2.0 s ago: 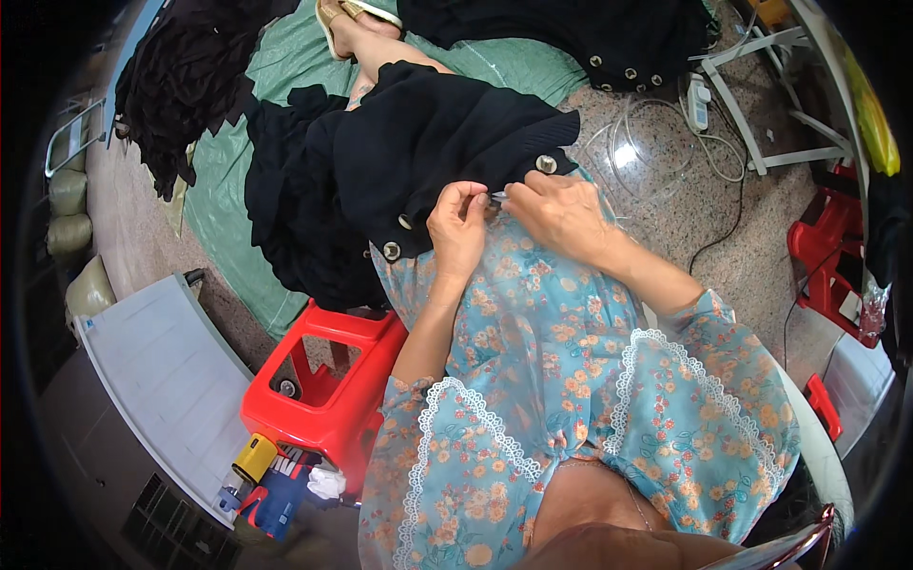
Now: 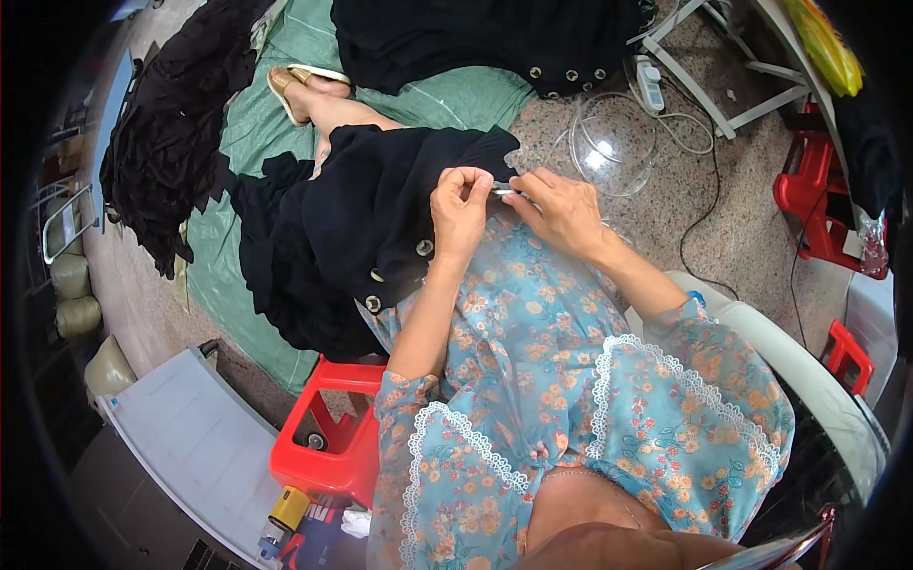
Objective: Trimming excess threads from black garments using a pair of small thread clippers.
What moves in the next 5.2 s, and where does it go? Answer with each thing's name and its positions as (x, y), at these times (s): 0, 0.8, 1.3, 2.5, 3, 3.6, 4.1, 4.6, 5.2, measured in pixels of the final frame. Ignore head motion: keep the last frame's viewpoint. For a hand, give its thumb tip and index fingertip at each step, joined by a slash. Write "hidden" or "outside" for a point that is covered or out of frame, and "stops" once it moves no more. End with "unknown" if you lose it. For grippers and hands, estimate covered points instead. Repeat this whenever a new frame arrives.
small metal thread clippers: (505, 190) (514, 159) (521, 167) (500, 187) (496, 204) (495, 204) (579, 121) (530, 110) (461, 101)
black buttoned knit garment: (399, 192) (401, 194) (396, 195) (392, 195) (395, 192) (397, 193) (395, 190) (394, 176) (410, 165)
left hand: (487, 178)/(485, 183) (507, 202)/(492, 185) (495, 216)/(482, 208) (480, 206)/(477, 206) (478, 197)/(476, 199) (478, 195)/(476, 198) (354, 271)/(343, 270) (359, 306)/(357, 305) (369, 207)/(350, 193)
right hand: (510, 198)/(521, 190) (503, 168)/(517, 178) (500, 177)/(507, 184) (503, 201)/(500, 186) (505, 213)/(509, 200) (501, 213)/(512, 206) (553, 118)/(550, 126) (387, 244)/(367, 235) (442, 123)/(442, 119)

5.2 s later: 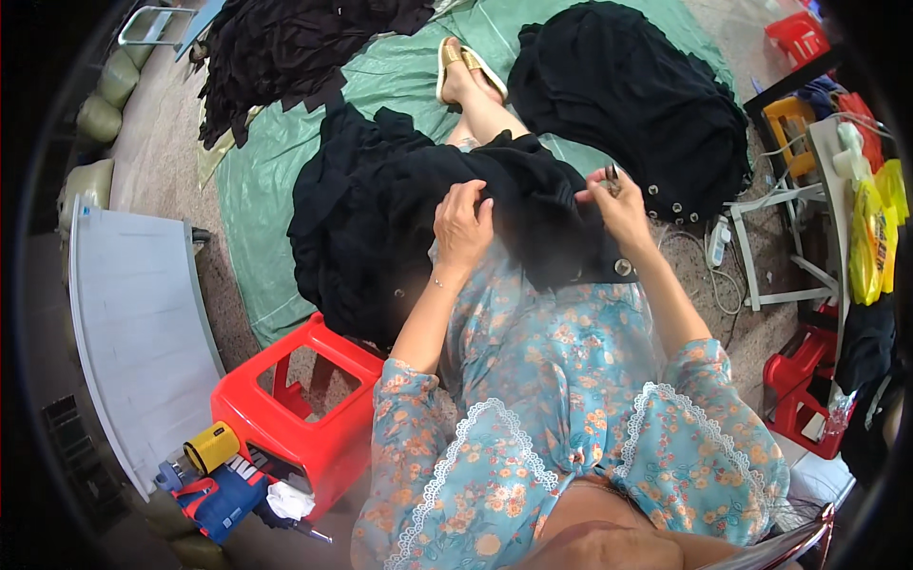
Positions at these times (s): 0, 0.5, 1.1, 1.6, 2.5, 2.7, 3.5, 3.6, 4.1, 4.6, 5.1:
small metal thread clippers: (612, 180) hidden hidden hidden (675, 194) (647, 248) (643, 191) (648, 190) (678, 182) (747, 168) (727, 180)
black buttoned knit garment: (528, 199) (551, 204) (664, 238) hidden (685, 65) (664, 157) stops
black buttoned knit garment: hidden hidden hidden hidden (390, 148) (390, 148) (347, 215) (335, 218) (287, 282) (629, 250) (676, 217)
left hand: (486, 209)/(482, 187) (458, 268)/(453, 259) (581, 285)/(586, 279) (437, 57)/(464, 44) (529, 98)/(524, 93) (459, 154)/(455, 142) (400, 243)/(391, 239) (380, 234)/(373, 233) (163, 138)/(169, 128) (488, 162)/(448, 128) (580, 221)/(596, 186)
right hand: (591, 186)/(590, 183) (654, 192)/(650, 176) (837, 289)/(860, 282) (865, 212)/(878, 197) (687, 196)/(687, 192) (645, 262)/(647, 263) (625, 191)/(628, 194) (595, 184)/(594, 184) (380, 314)/(376, 214) (726, 144)/(730, 108) (720, 167)/(726, 133)

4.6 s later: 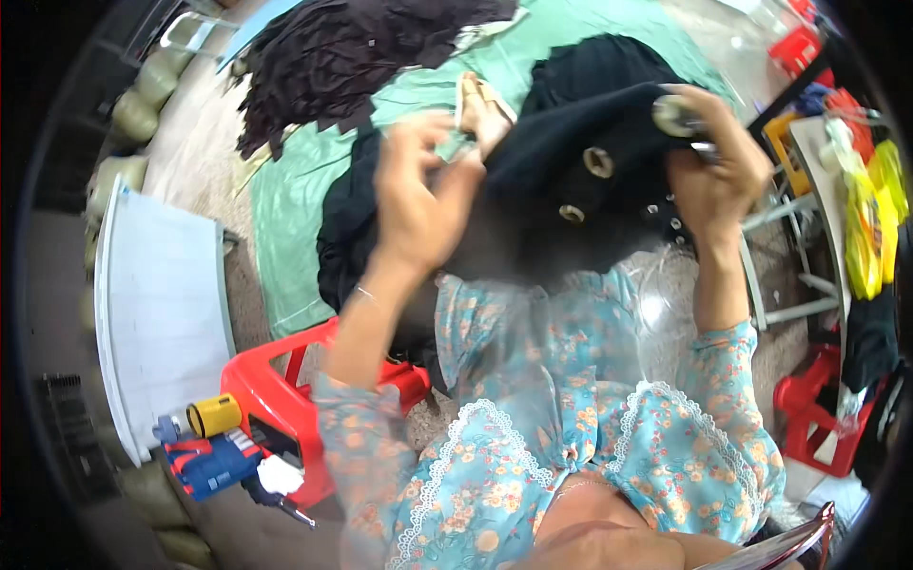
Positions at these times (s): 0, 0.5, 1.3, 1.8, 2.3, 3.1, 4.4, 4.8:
small metal thread clippers: (703, 147) (694, 167) (574, 235) (531, 260) (524, 268) (489, 296) (571, 260) (538, 289)
black buttoned knit garment: (556, 185) (612, 182) (531, 223) (527, 222) (524, 228) (525, 230) (540, 223) (545, 223)
left hand: (478, 158)/(447, 131) (572, 224)/(583, 190) (494, 289)/(502, 272) (486, 300)/(486, 287) (477, 304)/(476, 299) (470, 295)/(468, 297) (530, 297)/(523, 295) (525, 293)/(521, 294)
right hand: (685, 130)/(676, 93) (688, 157)/(687, 122) (574, 265)/(567, 254) (516, 269)/(513, 272) (512, 277)/(510, 280) (498, 304)/(504, 295) (576, 266)/(580, 261) (543, 299)/(554, 292)

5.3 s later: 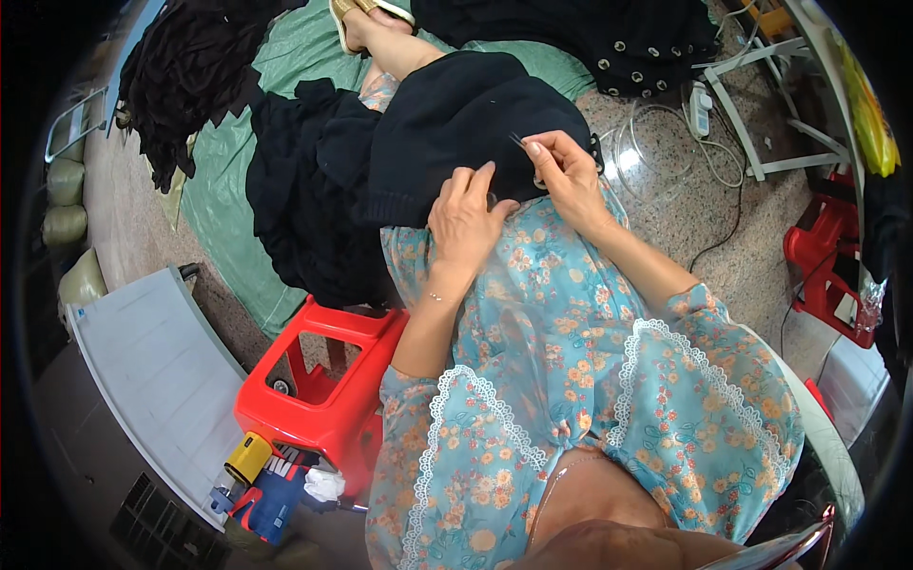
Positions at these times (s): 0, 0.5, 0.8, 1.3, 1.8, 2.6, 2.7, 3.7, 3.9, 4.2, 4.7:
small metal thread clippers: (524, 144) (510, 153) (501, 161) (478, 205) (477, 207) hidden hidden (536, 174) (537, 174) (524, 187) (519, 181)
left hand: (506, 202)/(490, 175) (489, 214)/(477, 200) (473, 213)/(472, 210) (458, 204)/(456, 206) (461, 199)/(459, 205) (476, 195)/(469, 198) (487, 190)/(481, 186) (511, 188)/(508, 183) (509, 185)/(506, 185) (500, 175)/(498, 175) (501, 172)/(500, 177)
right hand: (531, 145)/(526, 148) (520, 155)/(518, 153) (510, 163)/(513, 159) (489, 214)/(500, 202) (490, 215)/(497, 204) (598, 123)/(590, 127) (602, 125)/(593, 131) (540, 179)/(543, 169) (541, 179)/(544, 168) (534, 199)/(542, 186) (526, 196)/(536, 189)

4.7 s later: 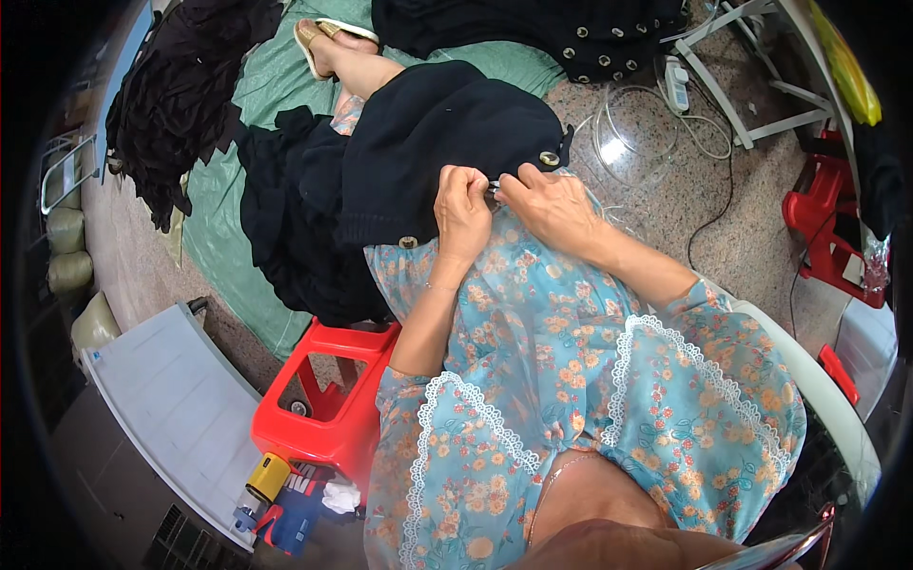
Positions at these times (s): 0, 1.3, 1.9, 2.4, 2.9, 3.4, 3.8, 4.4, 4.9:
small metal thread clippers: (495, 185) (523, 149) (593, 194) (531, 146) (513, 168) (485, 208) (475, 214) hidden hidden
black buttoned knit garment: (439, 135) (409, 152) (422, 153) (422, 157) (419, 157) (424, 155) (424, 158) (428, 155) (427, 147)
left hand: (478, 179)/(477, 184) (338, 252)/(340, 226) (478, 196)/(481, 182) (491, 221)/(480, 201) (467, 219)/(468, 217) (457, 207)/(456, 208) (460, 206)/(458, 209) (442, 201)/(442, 209) (538, 208)/(545, 163)
right hand: (503, 199)/(513, 191) (518, 157)/(519, 136) (577, 200)/(573, 193) (505, 156)/(506, 159) (492, 173)/(495, 169) (493, 219)/(500, 206) (489, 219)/(492, 209) (585, 133)/(587, 136) (577, 154)/(575, 156)

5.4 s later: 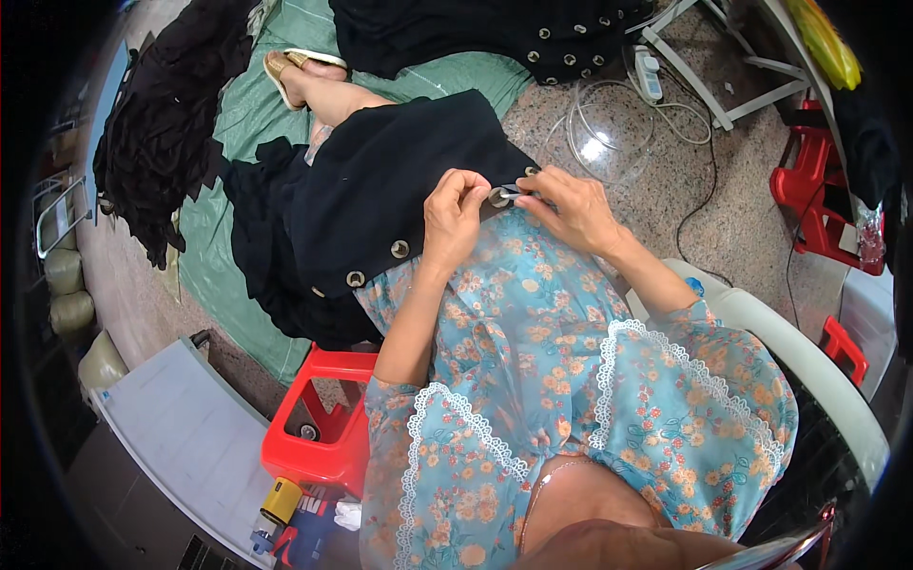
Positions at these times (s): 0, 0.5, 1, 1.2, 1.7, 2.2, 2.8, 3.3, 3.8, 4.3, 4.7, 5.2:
small metal thread clippers: (514, 192) (507, 201) (499, 191) (496, 188) (489, 179) (486, 178) (480, 209) (503, 183) (525, 160) (524, 160) (517, 179) (516, 179)
left hand: (483, 187)/(482, 188) (487, 202)/(481, 204) (526, 227)/(507, 211) (513, 205)/(505, 185) (483, 225)/(473, 212) (469, 210)/(466, 208) (465, 203)/(464, 206) (449, 187)/(444, 198) (529, 194)/(521, 167) (499, 203)/(491, 186) (477, 209)/(475, 201) (467, 195)/(465, 195)
right hand: (523, 200)/(529, 185) (517, 209)/(521, 193) (553, 152)/(554, 151) (528, 155)/(522, 160) (496, 177)/(497, 181) (495, 183)/(498, 179) (490, 219)/(505, 213) (549, 156)/(550, 156) (532, 157)/(531, 171) (509, 170)/(513, 178) (501, 187)/(508, 188) (500, 188)/(510, 177)

